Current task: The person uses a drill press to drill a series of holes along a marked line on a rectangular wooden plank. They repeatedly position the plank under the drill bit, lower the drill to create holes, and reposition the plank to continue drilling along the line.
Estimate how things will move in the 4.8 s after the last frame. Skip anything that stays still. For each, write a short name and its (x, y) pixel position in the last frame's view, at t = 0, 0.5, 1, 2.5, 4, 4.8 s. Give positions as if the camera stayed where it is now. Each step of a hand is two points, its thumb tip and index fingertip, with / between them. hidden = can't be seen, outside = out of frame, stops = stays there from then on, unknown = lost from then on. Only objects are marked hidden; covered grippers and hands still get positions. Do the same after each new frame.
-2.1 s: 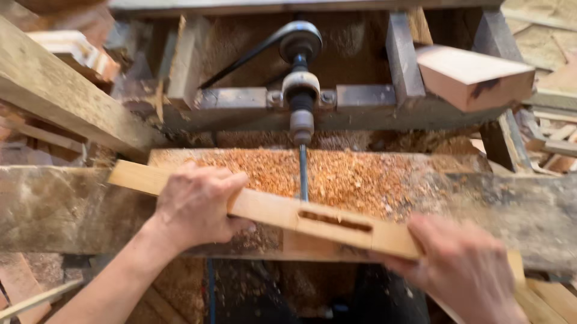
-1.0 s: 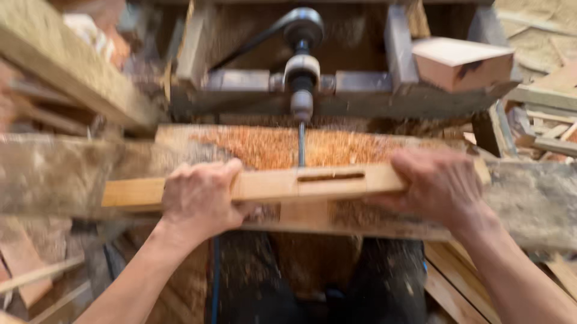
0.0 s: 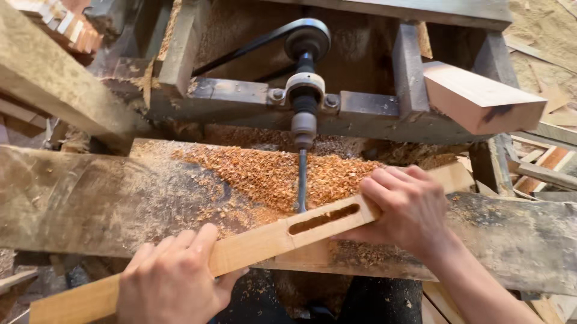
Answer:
yellowish wooden plank with slots: (275, 238) (257, 244) (243, 246) (285, 261) (289, 230) (288, 271)
left hand: (244, 263)/(209, 242) (228, 261)/(192, 242) (213, 269)/(172, 255) (220, 262)/(227, 230) (241, 251)/(227, 224) (221, 268)/(230, 246)
right hand: (332, 232)/(367, 197) (320, 238)/(362, 211) (311, 248)/(347, 213) (386, 270)/(397, 249) (358, 238)/(403, 214) (384, 278)/(405, 260)

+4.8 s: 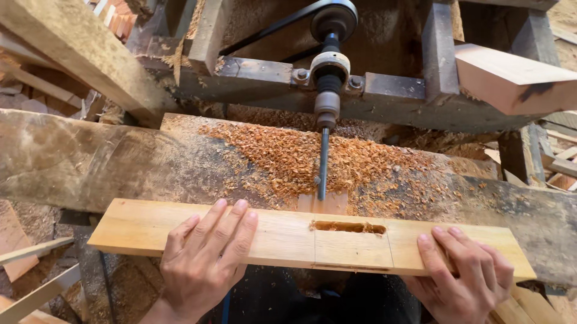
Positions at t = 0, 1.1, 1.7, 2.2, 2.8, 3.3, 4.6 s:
yellowish wooden plank with slots: (307, 240) (299, 198) (247, 208) (277, 192) (249, 197) (299, 193) (247, 185)
left hand: (242, 234)/(252, 213) (256, 218)/(238, 193) (215, 226)/(188, 213) (238, 202)/(213, 172) (215, 210)/(191, 186) (253, 207)/(238, 181) (217, 198)/(200, 167)
right hand: (401, 253)/(423, 236) (365, 206)/(405, 189) (320, 221)/(360, 190) (329, 228)/(379, 212) (316, 217)/(362, 193) (358, 221)/(404, 203) (314, 213)/(363, 193)

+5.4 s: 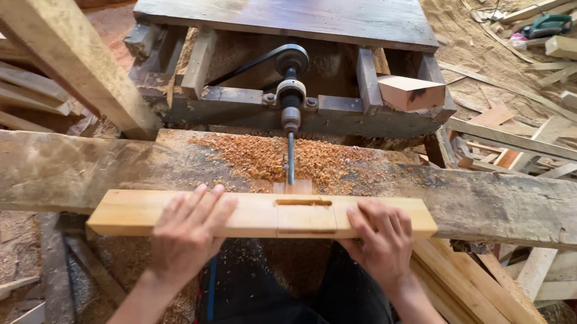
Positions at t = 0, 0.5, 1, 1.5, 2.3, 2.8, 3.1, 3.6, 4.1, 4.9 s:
yellowish wooden plank with slots: (264, 214) (268, 216) (266, 219) (257, 193) (346, 231) outside outside outside outside (471, 318)
left hand: (227, 215)/(232, 196) (230, 225)/(233, 205) (229, 235)/(230, 200) (221, 203)/(208, 167) (269, 242)/(274, 192) outside/(447, 299) outside/(515, 300) outside/(513, 320) (438, 295)/(462, 289) (450, 290)/(465, 277)
right hand: (334, 232)/(352, 210) (338, 232)/(349, 216) (331, 234)/(349, 210) (326, 211)/(350, 199) (450, 252)/(492, 236) outside outside outside outside outside

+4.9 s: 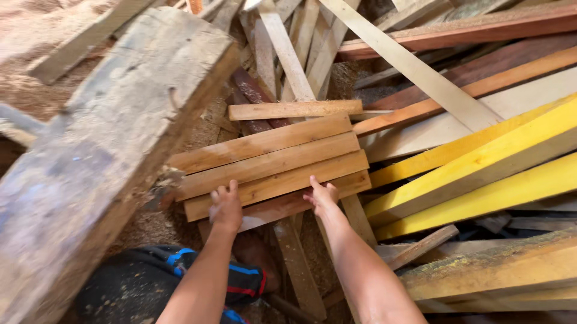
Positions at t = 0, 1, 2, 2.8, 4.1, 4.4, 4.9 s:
yellowish wooden plank with slots: (278, 184) outside hidden hidden hidden hidden hidden
left hand: (240, 196)/(236, 172) outside unknown
right hand: (309, 166)/(312, 177) (170, 262)/(173, 247) unknown

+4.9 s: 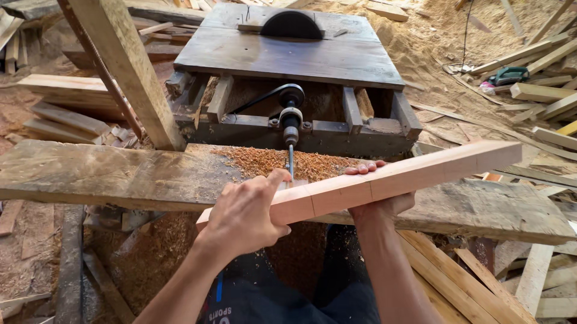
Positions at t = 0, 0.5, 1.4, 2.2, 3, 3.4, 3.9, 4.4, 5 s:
pinkish wooden plank with pencil marks: (361, 190) (346, 198) (301, 210) (298, 208) (296, 204) (296, 204) (295, 201) (294, 193) (292, 206)
left hand: (283, 232)/(289, 177) (283, 213)/(275, 188) (241, 222)/(247, 189) (241, 218)/(229, 185) (249, 216)/(235, 177) (250, 213)/(233, 182) (247, 212)/(230, 181) (255, 211)/(234, 184) (240, 221)/(226, 190)
right hand: (404, 172)/(381, 164) (417, 201)/(385, 180) (323, 218)/(341, 193) (309, 222)/(332, 190) (310, 226)/(332, 194) (306, 223)/(333, 197) (305, 215)/(334, 191) (306, 208)/(331, 181) (310, 221)/(331, 191)

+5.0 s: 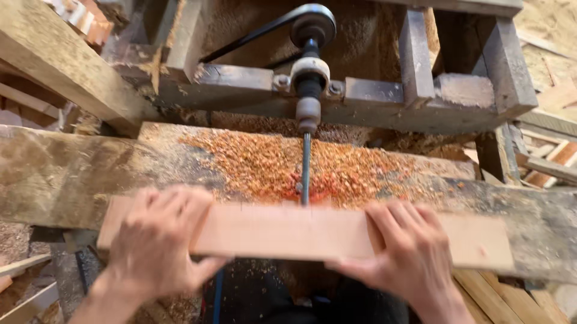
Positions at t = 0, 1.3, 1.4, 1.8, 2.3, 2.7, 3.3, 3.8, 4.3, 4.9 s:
pinkish wooden plank with pencil marks: (305, 233) (373, 245) (374, 245) (369, 237) (368, 232) (368, 223) (366, 230) (375, 256) (369, 250) (363, 235)
left hand: (227, 250)/(205, 200) (270, 264)/(242, 209) (272, 263)/(242, 206) (272, 255)/(245, 203) (270, 251)/(242, 196) (260, 238)/(242, 189) (266, 238)/(247, 189) (262, 248)/(234, 220) (251, 256)/(233, 217) (260, 261)/(235, 207)
right hand: (331, 263)/(368, 214) (407, 274)/(438, 225) (408, 271)/(437, 222) (399, 261)/(431, 214) (394, 252)/(434, 209) (391, 249)/(432, 204) (388, 244)/(426, 203) (394, 269)/(442, 245) (376, 270)/(416, 231) (376, 260)/(407, 213)

